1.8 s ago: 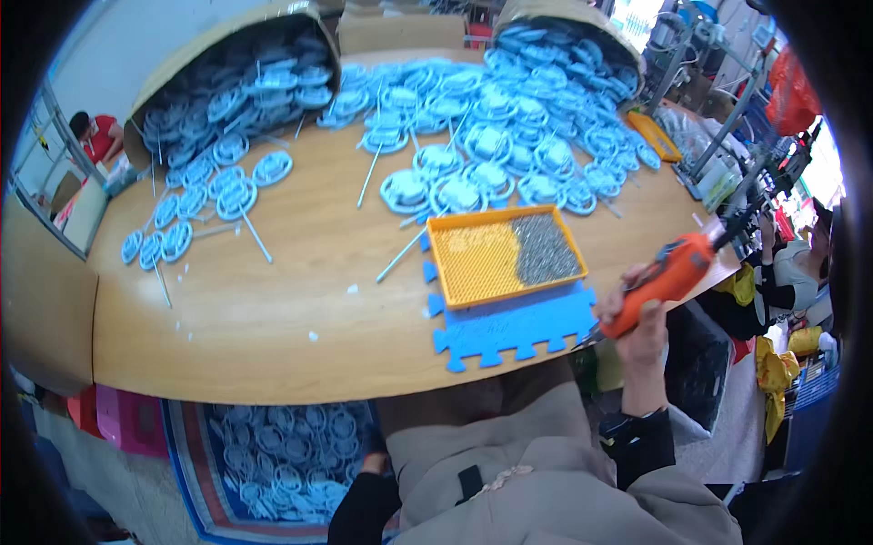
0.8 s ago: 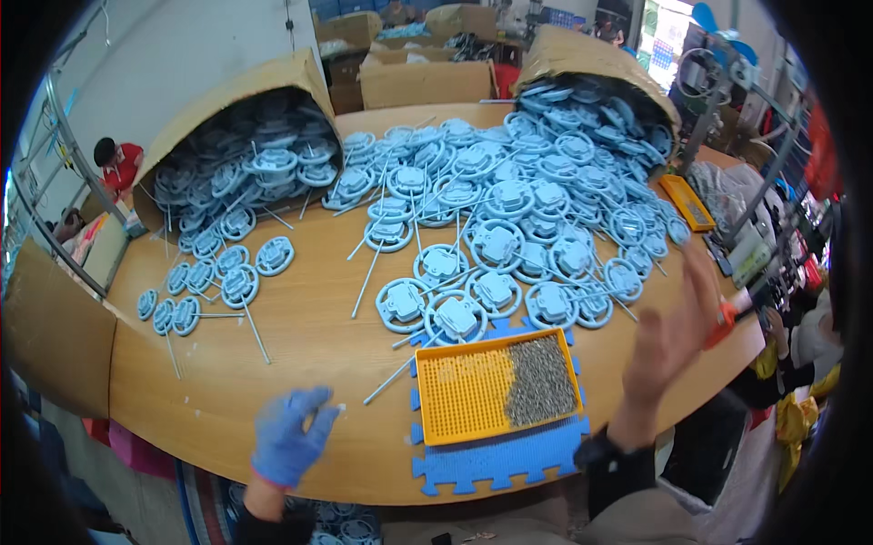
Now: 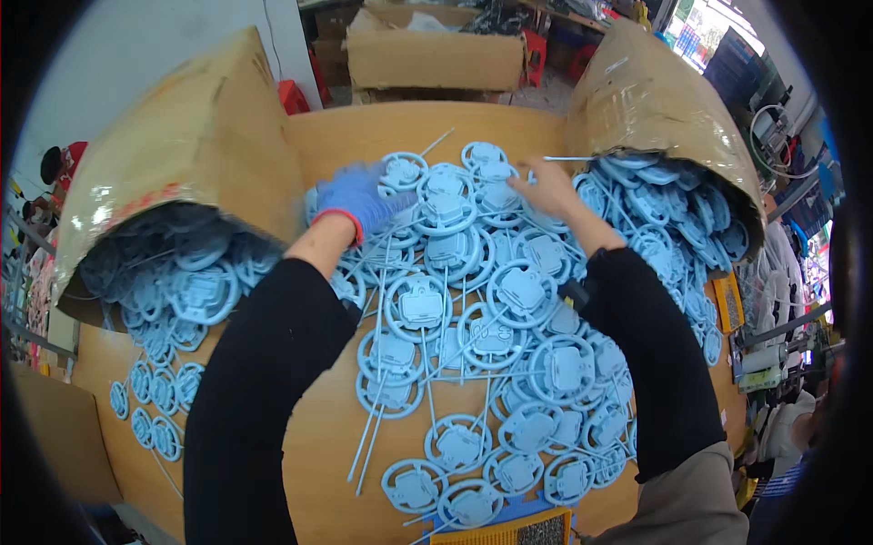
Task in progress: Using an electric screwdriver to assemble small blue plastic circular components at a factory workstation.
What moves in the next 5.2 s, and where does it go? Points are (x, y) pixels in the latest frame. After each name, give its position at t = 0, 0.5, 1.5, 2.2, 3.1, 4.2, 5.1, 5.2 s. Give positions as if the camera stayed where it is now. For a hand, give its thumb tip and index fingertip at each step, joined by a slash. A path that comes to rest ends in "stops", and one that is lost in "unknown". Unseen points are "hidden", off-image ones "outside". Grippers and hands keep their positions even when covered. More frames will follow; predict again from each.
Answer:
pile of blue plastic wheels: (471, 300) (464, 307) (380, 418) (381, 461) (426, 464) stops
blue plastic wheel with rod: hidden hidden hidden (412, 405) (511, 534) stops
left hand: (412, 201)/(382, 168) (426, 196)/(403, 164) (287, 389)/(265, 353) (310, 410)/(289, 376) outside outside outside outside
right hand: (508, 182)/(520, 163) (471, 185)/(488, 163) (377, 344)/(378, 300) (393, 460)/(371, 448) outside (459, 537)/(457, 529) outside outside

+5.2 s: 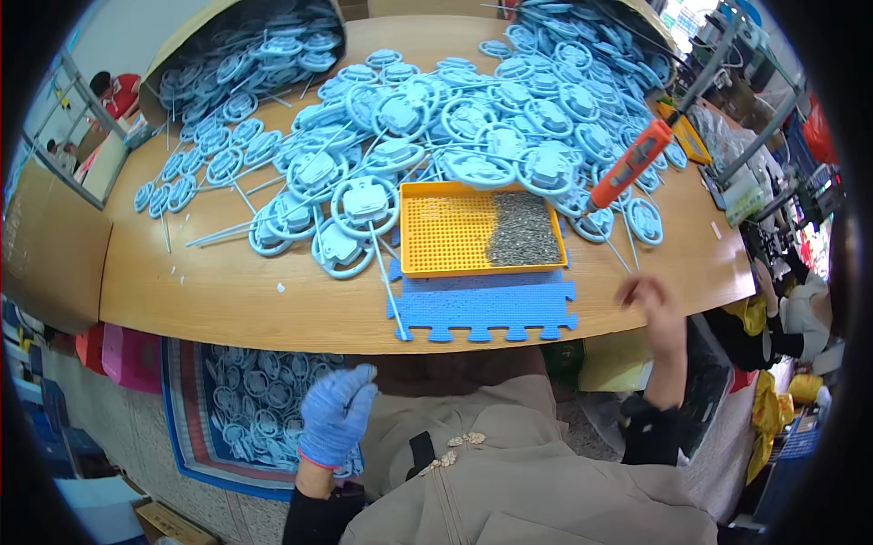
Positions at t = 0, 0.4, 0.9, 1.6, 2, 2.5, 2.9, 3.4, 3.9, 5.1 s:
orange electric screwdriver: (630, 165) (638, 179) (666, 217) (540, 142) (510, 126) (507, 128) (520, 180) (555, 223) (558, 238) (534, 171)
blue plastic wheel with rod: (477, 168) (485, 174) (442, 118) (440, 308) (449, 321) (447, 313) (446, 312) (447, 314) (444, 311) (355, 367)
left hand: (370, 389)/(369, 375) (471, 195)/(482, 158) (435, 144)/(452, 91) (442, 312)/(465, 285) (460, 355)/(463, 313) (441, 329)/(453, 305) (450, 276)/(440, 250) (459, 316)/(459, 298) (475, 330)/(472, 309) (378, 381)/(351, 321)
right hand: (633, 293)/(625, 281) (619, 187)/(624, 158) (649, 245)/(627, 209) (504, 169)/(499, 144) (480, 134)/(484, 122) (482, 131)/(485, 123) (543, 173)/(514, 156) (619, 209)/(557, 188) (624, 248)/(558, 231) (524, 170)/(512, 175)

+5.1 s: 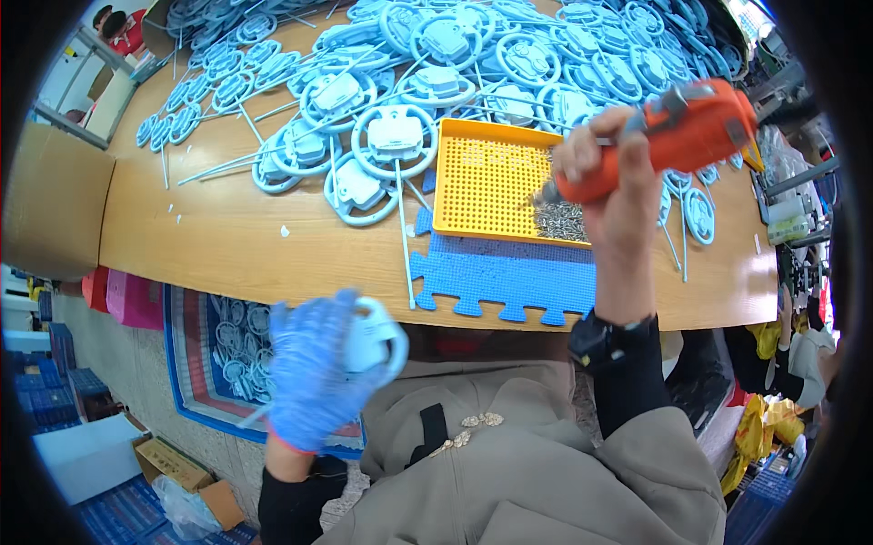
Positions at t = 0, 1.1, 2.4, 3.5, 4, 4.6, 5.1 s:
orange electric screwdriver: (652, 140) (598, 90) (594, 166) (608, 97) (645, 249) (616, 275) (554, 164)
blue plastic wheel with rod: (394, 139) (418, 227) (418, 300) hidden hidden hidden hidden
blue plastic wheel with rod: (362, 187) (362, 187) (362, 187) (410, 300) (482, 283) (487, 288) (370, 320)
left hand: (387, 358)/(360, 287) (439, 244)/(429, 167) (448, 313)/(430, 249) (423, 318)/(405, 253) (494, 308)/(477, 234) (510, 309)/(514, 254) (400, 337)/(398, 282)
right hand: (624, 131)/(601, 132) (563, 76)/(556, 84) (544, 186)/(526, 176) (567, 83)/(562, 92) (635, 284)/(583, 228) (586, 304)/(570, 251) (520, 171)/(493, 153)

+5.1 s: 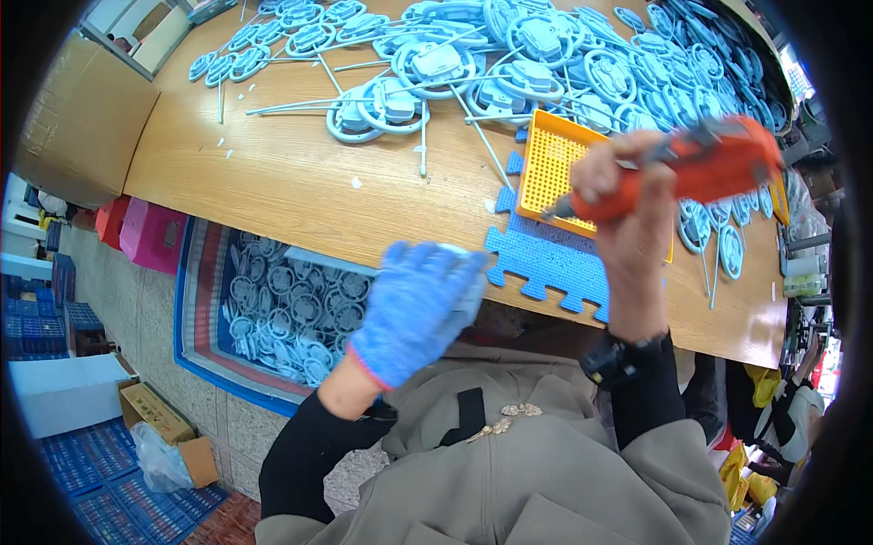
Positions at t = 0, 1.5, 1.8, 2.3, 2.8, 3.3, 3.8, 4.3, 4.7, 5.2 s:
orange electric screwdriver: (675, 169) (788, 315) (802, 332) (796, 349) (783, 349) (789, 348) (799, 335) (785, 324) (777, 307) (713, 250)
blue plastic wheel with rod: (669, 166) (669, 166) (669, 166) (669, 166) (669, 166) (669, 166) (669, 166) (679, 175) (557, 263) (546, 271)
left hand: (466, 310)/(482, 253) (592, 329)/(610, 314) (627, 336)/(639, 321) (649, 326)/(643, 315) (592, 308)/(592, 302) (641, 348)/(639, 332) (663, 304)/(692, 257) (678, 180)/(707, 150) (559, 292)/(600, 235) (560, 294)/(559, 216)
right hand: (653, 167)/(624, 148) (806, 364)/(783, 307) (803, 374)/(789, 331) (791, 380)/(781, 330) (770, 366)/(776, 341) (785, 384)/(768, 336) (788, 364)/(766, 314) (783, 344)/(762, 300) (784, 366)/(759, 285) (712, 299)/(646, 226)

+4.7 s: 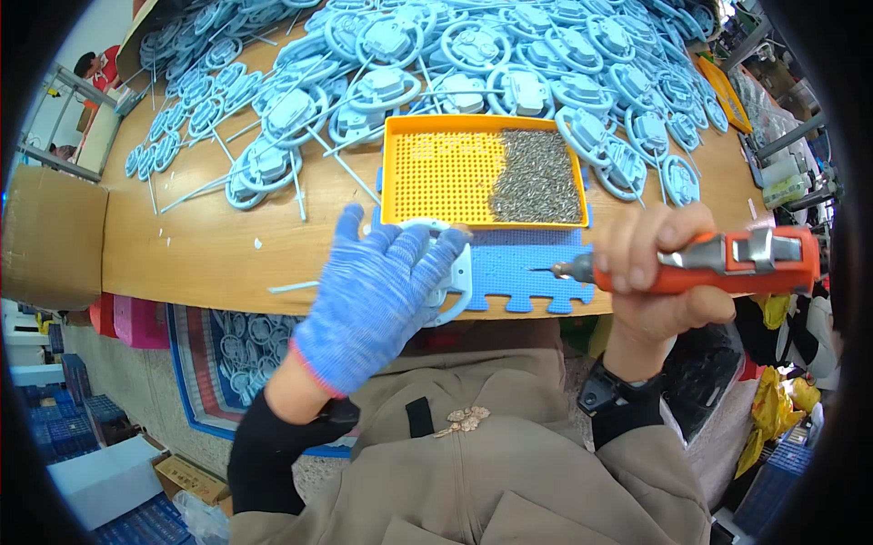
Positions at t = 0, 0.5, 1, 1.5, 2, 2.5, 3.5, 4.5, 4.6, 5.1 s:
orange electric screwdriver: (707, 262) (530, 228) (491, 212) (582, 153) (563, 109) (568, 88) (550, 197) (515, 181) (561, 173) (570, 103)
blue plastic wheel with rod: (267, 165) (267, 165) (267, 165) (267, 165) (305, 218) (420, 278) (433, 272) (433, 276) (394, 300) hidden
blue plastic wheel with rod: (247, 187) (247, 187) (247, 187) (247, 187) (247, 187) (247, 187) (247, 187) (247, 187) (247, 187) (242, 224)
left hand: (435, 301)/(453, 233) (456, 296)/(423, 222) (458, 287)/(436, 217) (286, 255)/(263, 189) (306, 233)/(301, 182) (452, 306)/(447, 259) (464, 293)/(428, 228) (461, 292)/(435, 229) (411, 320)/(374, 257) (255, 257)/(233, 209)
right hand: (736, 344)/(669, 237) (520, 303)/(459, 220) (498, 269)/(458, 207) (613, 185)/(537, 141) (557, 124)/(519, 106) (552, 87)/(534, 81) (600, 265)/(495, 185) (470, 241)/(445, 204) (570, 203)/(503, 165) (544, 105)/(524, 99)

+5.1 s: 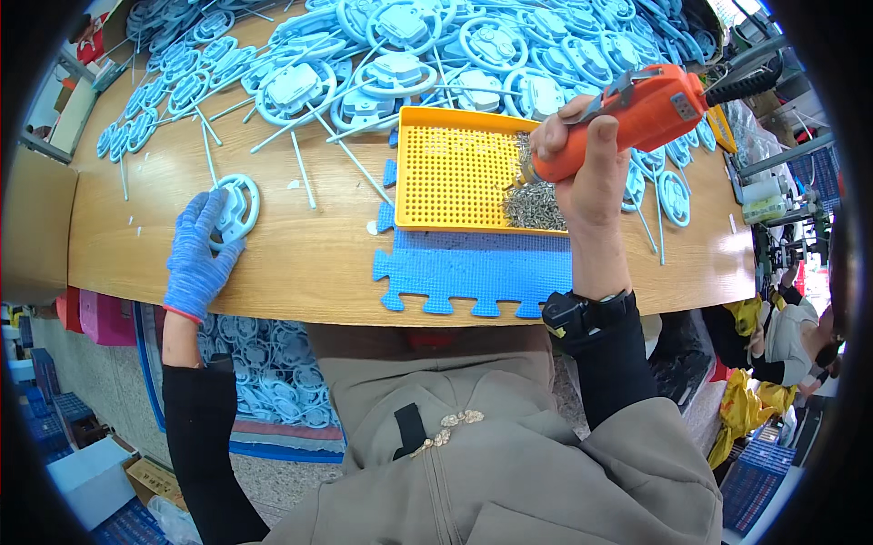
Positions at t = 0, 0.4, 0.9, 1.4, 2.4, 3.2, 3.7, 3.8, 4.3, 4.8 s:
orange electric screwdriver: (621, 123) (642, 133) (678, 222) (694, 281) (614, 266) (695, 204) (685, 148) (669, 126) (614, 102) (648, 110)
blue plastic wheel with rod: (231, 211) (360, 282) (442, 273) (438, 296) (444, 282) hidden hidden hidden hidden hidden
blue plastic wheel with rod: (492, 45) (492, 45) (492, 45) (492, 45) (492, 45) (492, 45) (507, 11) outside (422, 301) (452, 278)
left hand: (242, 249)/(222, 193) (372, 308)/(351, 248) (482, 283)/(480, 252) (482, 330)/(489, 307) (470, 294)/(459, 249) (496, 87)/(492, 34) (508, 14)/(497, 4) outside (408, 329)/(434, 316) (471, 310)/(453, 226)
right hand: (601, 121)/(571, 109) (668, 143)/(597, 114) (730, 271)/(628, 210) (732, 342)/(627, 278) (524, 311)/(516, 252) (682, 241)/(637, 195) (678, 159)/(641, 126) (649, 129)/(621, 107) (585, 86)/(573, 97) (640, 106)/(605, 89)

